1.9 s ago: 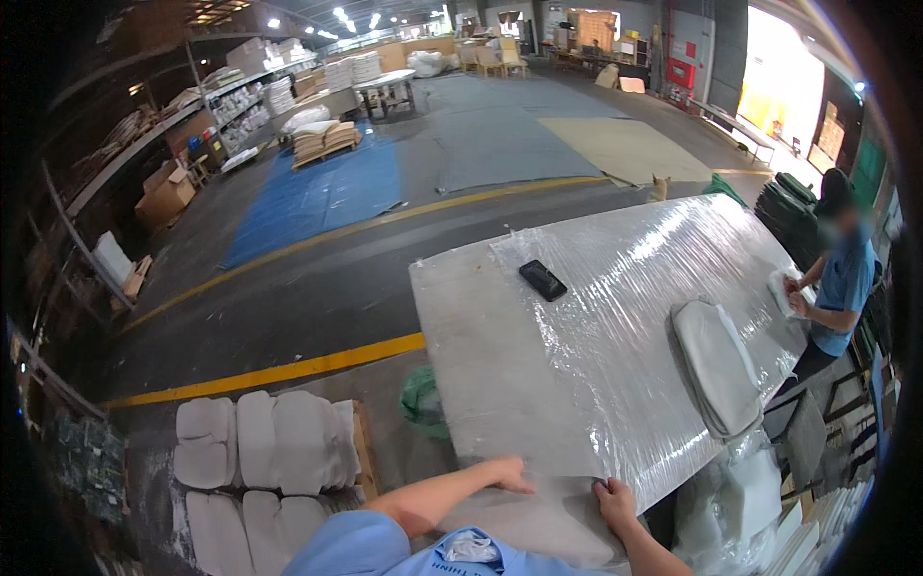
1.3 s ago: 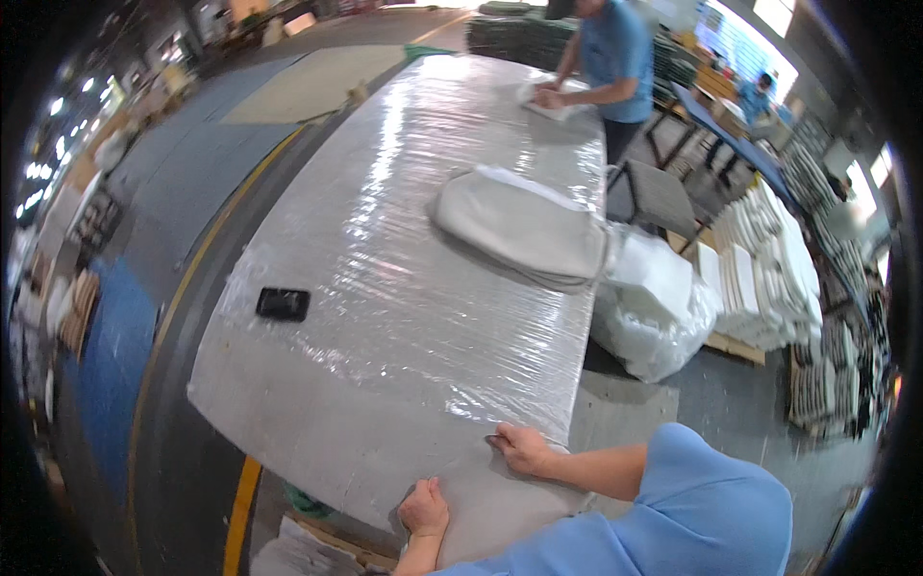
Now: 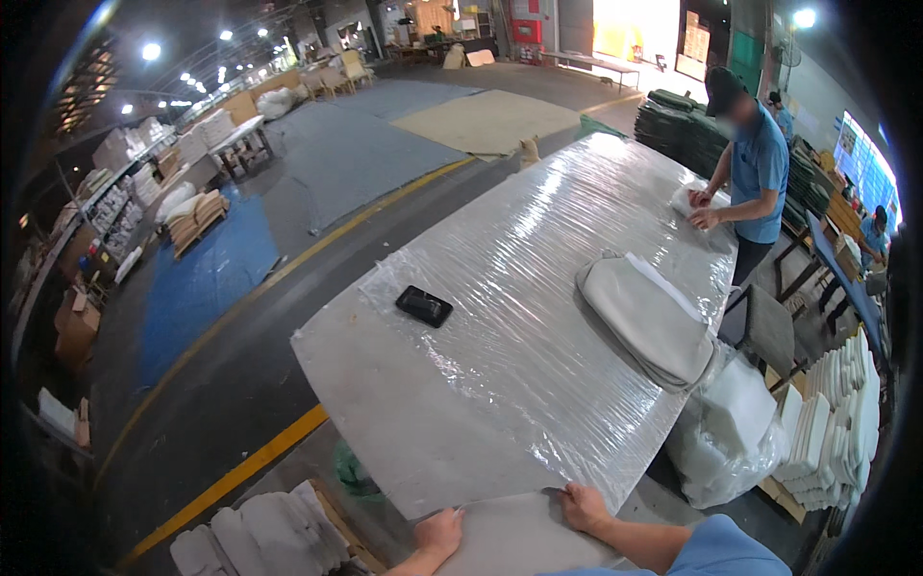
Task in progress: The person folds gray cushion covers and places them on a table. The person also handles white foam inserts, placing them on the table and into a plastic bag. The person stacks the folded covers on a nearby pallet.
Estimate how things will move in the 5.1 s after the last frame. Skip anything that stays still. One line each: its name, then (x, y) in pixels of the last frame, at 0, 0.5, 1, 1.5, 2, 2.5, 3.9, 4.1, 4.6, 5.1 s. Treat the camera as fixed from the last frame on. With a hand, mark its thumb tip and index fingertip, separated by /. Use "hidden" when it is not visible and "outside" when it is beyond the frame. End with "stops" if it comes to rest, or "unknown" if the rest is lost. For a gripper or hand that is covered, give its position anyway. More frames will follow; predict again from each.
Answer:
left hand: (464, 511)/(454, 520) (468, 508)/(458, 516) (467, 514)/(457, 522) (467, 507)/(458, 515) (467, 507)/(457, 515) (465, 510)/(456, 519) (449, 522)/(446, 523) stops
right hand: (560, 494)/(567, 497) (562, 492)/(569, 493) (560, 498)/(568, 501) (560, 489)/(568, 490) (560, 491)/(567, 491) (560, 495)/(566, 497) (565, 502)/(557, 501) (567, 503)/(558, 503) (565, 505)/(575, 507) (567, 509)/(579, 512)

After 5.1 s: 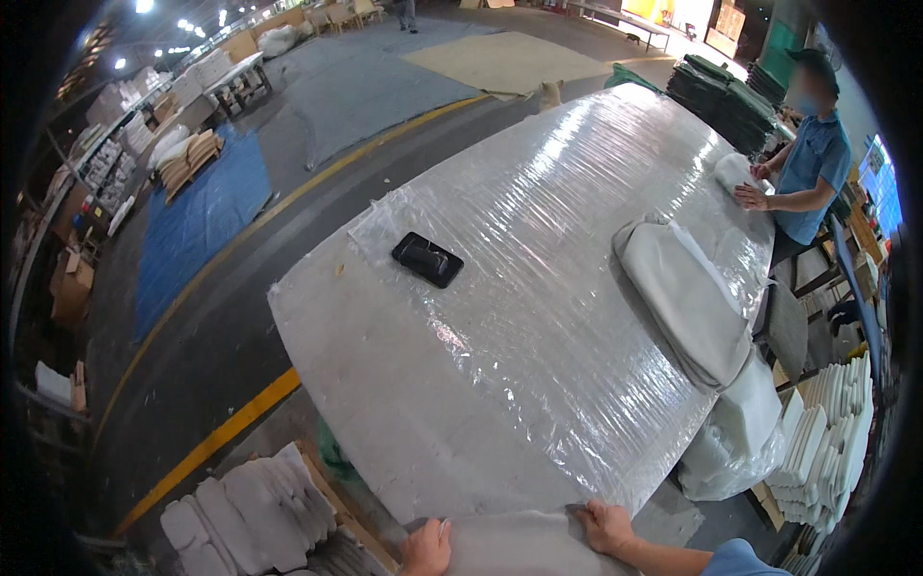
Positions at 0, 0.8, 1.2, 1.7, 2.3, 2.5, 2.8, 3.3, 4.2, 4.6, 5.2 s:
gray fabric-covered cushion: (519, 547) (520, 541) (521, 539) (543, 546) (538, 537) (531, 533) (534, 534) (533, 531) (537, 534) stops

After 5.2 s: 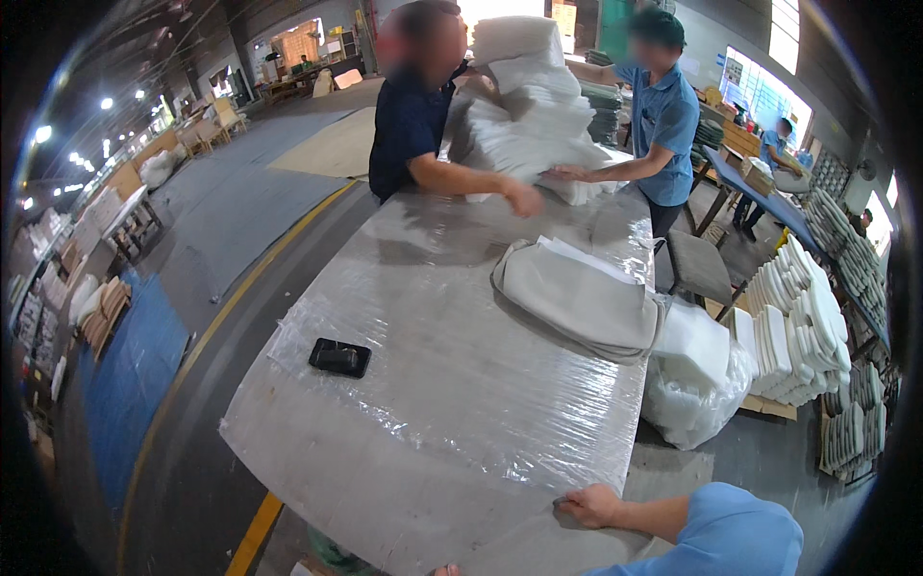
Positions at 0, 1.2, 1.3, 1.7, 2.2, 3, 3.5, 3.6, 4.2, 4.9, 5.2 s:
gray fabric-covered cushion: (548, 550) (521, 566) (500, 561) (504, 568) (510, 562) (519, 551) (521, 560) (521, 562) (517, 568) (526, 555) (525, 553)
white foam sheet: (692, 346) (692, 346) (692, 346) (692, 346) (708, 332) (700, 203) (532, 139) (535, 141) (544, 193) stops
right hand: (560, 509)/(565, 506) (554, 481)/(551, 476) (580, 441)/(575, 437) (681, 370)/(673, 379) (715, 333)/(715, 339) (682, 103)/(676, 97) (483, 93)/(482, 100) (486, 106)/(479, 114) (595, 492)/(595, 501) (595, 491)/(589, 498) (594, 489)/(587, 496)

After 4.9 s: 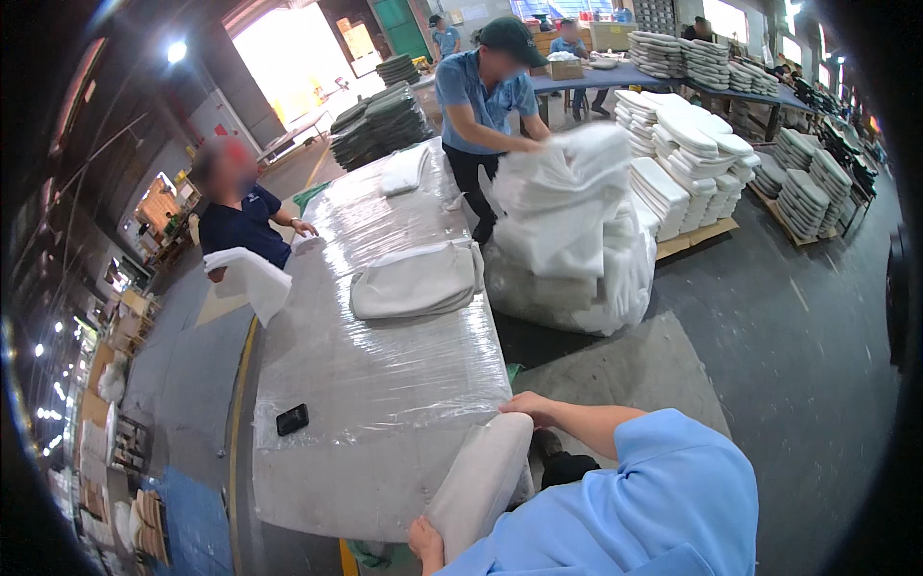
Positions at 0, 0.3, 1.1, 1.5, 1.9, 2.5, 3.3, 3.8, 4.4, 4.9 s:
gray fabric-covered cushion: (480, 482) (480, 481) (497, 496) (499, 494) (500, 500) (498, 500) (510, 493) (502, 488) (437, 462) (442, 466)
left hand: (422, 513)/(424, 522) (421, 514)/(426, 522) (435, 532)/(434, 539) (432, 529)/(438, 540) (439, 531)/(443, 539) (463, 562)/(463, 572) (455, 549)/(466, 563) (440, 537)/(450, 547) (362, 542)/(372, 523) (381, 546)/(386, 530)
right hand: (495, 408)/(501, 415) (495, 407)/(500, 415) (504, 418)/(513, 418) (492, 432)/(497, 421) (491, 427)/(495, 420) (508, 423)/(532, 410) (494, 442)/(536, 425) (487, 433)/(523, 419) (482, 344)/(469, 368) (472, 379)/(467, 367)

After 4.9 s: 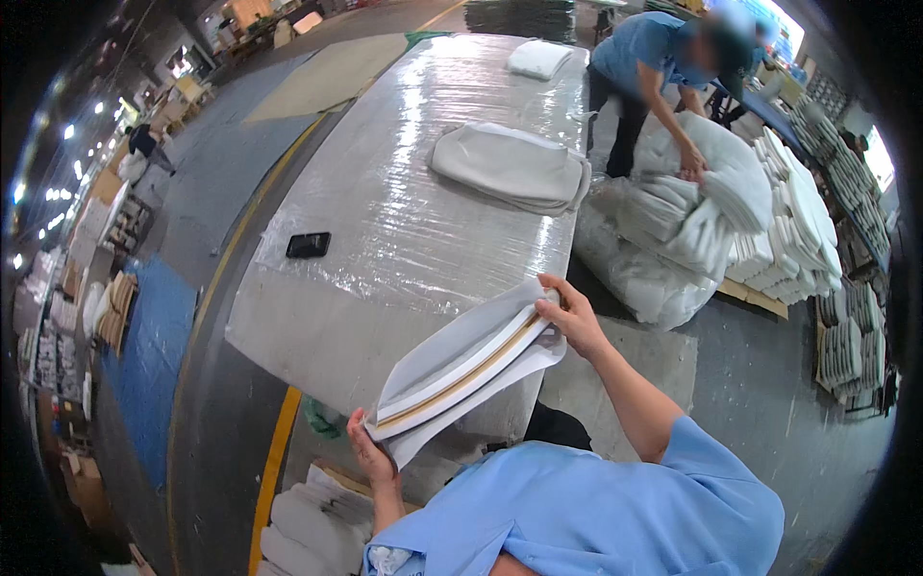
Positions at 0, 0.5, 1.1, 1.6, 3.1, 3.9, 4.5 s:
gray fabric-covered cushion: (461, 370) (481, 401) (461, 389) (478, 407) (481, 410) (488, 408) (489, 407)
left hand: (351, 425)/(361, 406) (363, 441)/(374, 421) (334, 423)/(358, 407) (378, 447)/(391, 445) (449, 375)/(439, 382) stops
right hand: (543, 298)/(540, 281) (588, 296)/(561, 302) (591, 294)/(562, 307) (563, 350)/(561, 355) (501, 355)/(503, 352) (493, 339)/(498, 345) (491, 338)/(495, 342)

